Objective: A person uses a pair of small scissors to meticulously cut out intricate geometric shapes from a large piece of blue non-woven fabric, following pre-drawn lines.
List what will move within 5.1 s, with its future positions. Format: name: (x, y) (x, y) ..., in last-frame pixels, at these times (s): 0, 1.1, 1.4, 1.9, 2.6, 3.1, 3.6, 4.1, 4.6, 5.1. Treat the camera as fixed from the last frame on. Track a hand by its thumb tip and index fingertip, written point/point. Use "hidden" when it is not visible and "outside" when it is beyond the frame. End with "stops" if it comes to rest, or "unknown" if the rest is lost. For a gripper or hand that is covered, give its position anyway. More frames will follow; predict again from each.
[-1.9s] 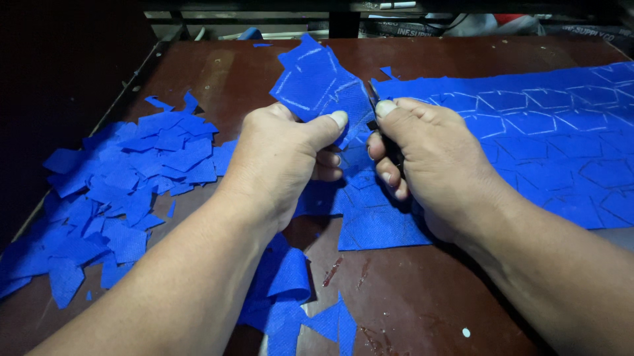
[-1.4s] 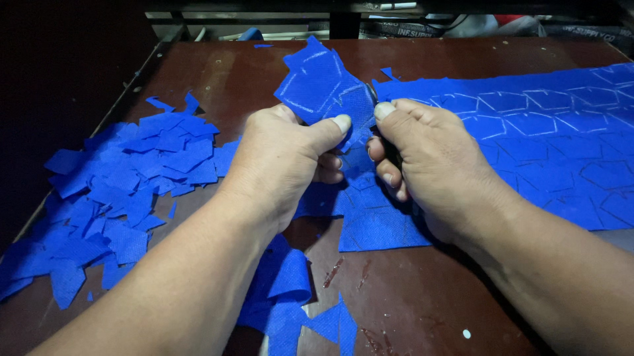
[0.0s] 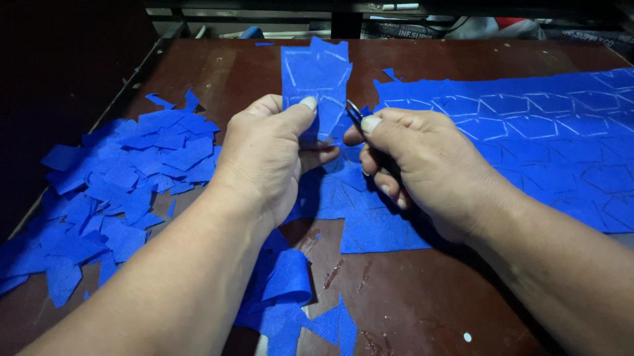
small chalk-marked blue fabric piece: (316, 91) (311, 89) (319, 93) (324, 88) (330, 90) (330, 91) (335, 92) stops
left hand: (314, 99)/(306, 112) (323, 106)/(307, 111) (328, 114)/(311, 106) (324, 102)/(316, 110) (328, 107)/(320, 113) (327, 115)/(321, 111) (324, 105)/(318, 104) (324, 102)/(320, 107) (326, 102)/(320, 107) (331, 105)/(323, 111)
right hand: (365, 120)/(348, 141) (367, 123)/(350, 141) (369, 120)/(351, 139) (361, 122)/(347, 146) (360, 124)/(348, 147) (364, 124)/(349, 147) (360, 125)/(342, 149) (359, 126)/(339, 148) (357, 127)/(343, 148) (358, 125)/(363, 155)

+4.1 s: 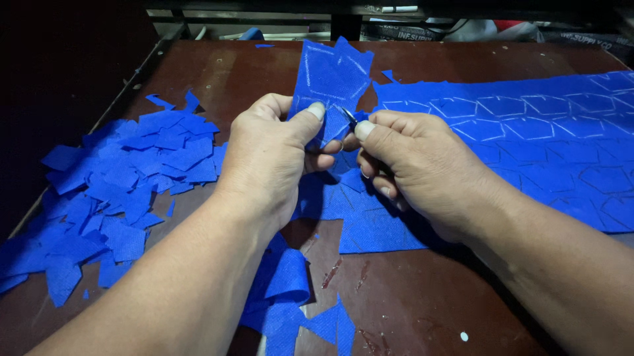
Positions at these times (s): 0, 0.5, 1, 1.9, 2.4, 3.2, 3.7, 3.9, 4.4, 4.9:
small black scissors: (364, 136) (362, 138) (362, 137) (364, 136) (373, 146) (363, 150) (356, 149) stops
small chalk-marked blue fabric piece: (330, 91) (332, 90) (335, 91) (339, 94) (336, 99) (336, 108) stops
left hand: (323, 103)/(319, 108) (325, 103)/(319, 108) (330, 106)/(322, 112) (336, 119)/(316, 107) (319, 117)/(310, 102) (312, 98)/(309, 117) (315, 101)/(310, 120) (315, 100)/(311, 120) (316, 100)/(316, 114) (311, 100)/(311, 121)
right hand: (358, 127)/(337, 148) (356, 128)/(342, 149) (357, 125)/(361, 156) (357, 127)/(359, 151) (365, 122)/(345, 145) (352, 130)/(336, 157) (346, 138)/(337, 162) stops

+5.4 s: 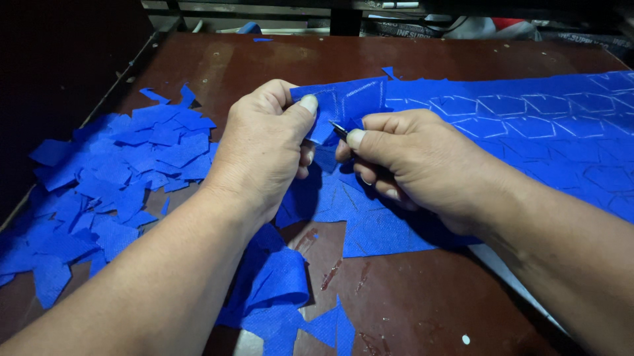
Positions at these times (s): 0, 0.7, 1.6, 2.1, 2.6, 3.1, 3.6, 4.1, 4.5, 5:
small black scissors: (357, 146) (371, 145) (374, 135) (379, 132) (378, 132) (376, 132) (376, 130) (379, 142) (372, 145) (373, 144)
small chalk-marked blue fabric piece: (339, 105) (339, 86) (346, 86) (352, 79) (355, 75) (354, 75) (349, 83) (340, 92) stops
left hand: (315, 98)/(317, 112) (322, 107)/(303, 104) (347, 112)/(332, 110) (358, 95)/(346, 112) (359, 95)/(348, 111) (363, 97)/(351, 111) (358, 96)/(347, 112) (323, 116)/(333, 106) (324, 93)/(320, 102) (321, 93)/(321, 103)
right hand: (348, 136)/(341, 161) (358, 119)/(359, 146) (365, 117)/(370, 146) (371, 109)/(374, 152) (371, 111)/(375, 147) (369, 113)/(373, 144) (368, 112)/(374, 146) (370, 110)/(351, 133) (361, 122)/(356, 146) (362, 119)/(346, 145)

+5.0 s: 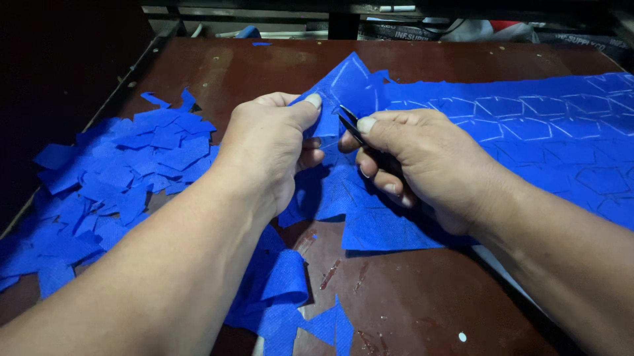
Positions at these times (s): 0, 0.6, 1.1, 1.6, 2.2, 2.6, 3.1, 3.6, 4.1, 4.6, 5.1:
small black scissors: (371, 146) (367, 139) (366, 135) (366, 133) (366, 131) (367, 133) (377, 121) (398, 121) (386, 145) (377, 149) (372, 140)
small chalk-marked blue fabric piece: (339, 98) (352, 106) (353, 107) (352, 113) (351, 112) (352, 123) (344, 137) (358, 135) (330, 113) (320, 104) (321, 92)
left hand: (320, 96)/(319, 106) (340, 106)/(336, 122) (340, 106)/(336, 121) (345, 110)/(339, 124) (344, 111)/(336, 122) (348, 117)/(336, 128) (345, 144)/(356, 133) (350, 122)/(340, 124) (319, 119)/(321, 100) (318, 102)/(308, 109) (321, 96)/(312, 105)
right hand: (360, 121)/(344, 148) (357, 121)/(366, 159) (358, 119)/(369, 158) (358, 119)/(369, 158) (359, 119)/(371, 154) (359, 119)/(369, 156) (356, 122)/(370, 141) (366, 127)/(377, 126) (372, 112)/(345, 126) (365, 117)/(343, 135) (362, 117)/(349, 138)

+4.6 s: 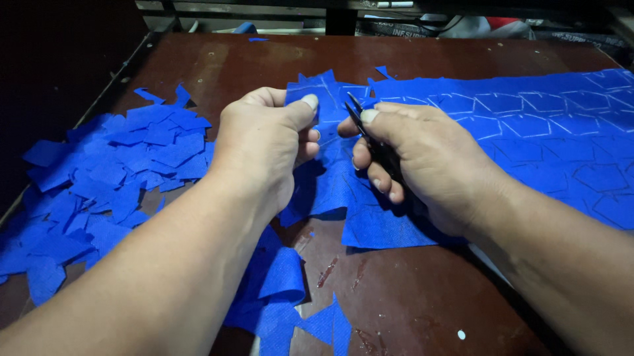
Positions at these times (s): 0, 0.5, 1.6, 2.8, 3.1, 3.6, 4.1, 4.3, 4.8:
small black scissors: (375, 144) (370, 136) (368, 129) (372, 121) (372, 120) (385, 135) (364, 130) stops
small chalk-marked blue fabric piece: (317, 99) (318, 87) (331, 96) (349, 107) (352, 108) (326, 104) (326, 103) (331, 105) (334, 106)
left hand: (315, 97)/(305, 104) (319, 91)/(309, 100) (331, 98)/(321, 108) (349, 108)/(333, 117) (354, 113)/(340, 121) (330, 112)/(320, 108) (334, 99)/(318, 111) (339, 101)/(317, 117) (341, 104)/(325, 117)
right hand: (363, 112)/(340, 130) (360, 112)/(347, 133) (359, 114)/(346, 130) (363, 110)/(365, 135) (363, 108)/(367, 135) (376, 100)/(354, 117) (351, 118)/(362, 146) (355, 119)/(359, 144) (355, 115)/(361, 148)

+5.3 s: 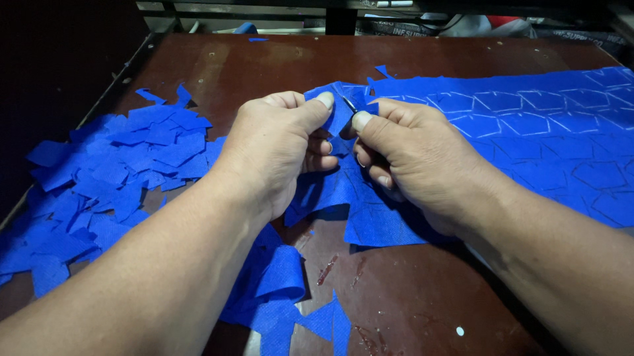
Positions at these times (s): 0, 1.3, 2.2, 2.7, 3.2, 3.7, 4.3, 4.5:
small black scissors: (365, 128) (368, 125) (379, 134) (370, 133) (370, 126) (366, 126) stops
small chalk-marked blue fabric piece: (333, 105) (345, 115) (322, 106) (329, 108) (334, 109) (339, 113) stops
left hand: (333, 96)/(312, 118) (345, 104)/(323, 121) (333, 113)/(326, 112) (336, 110)/(329, 120) (346, 109)/(326, 127) (339, 105)/(327, 118) (342, 111)/(331, 121) (346, 111)/(332, 120)
right hand: (355, 115)/(361, 141) (359, 113)/(370, 139) (368, 105)/(347, 116) (360, 112)/(362, 146) (360, 104)/(353, 130) (357, 112)/(364, 141) stops

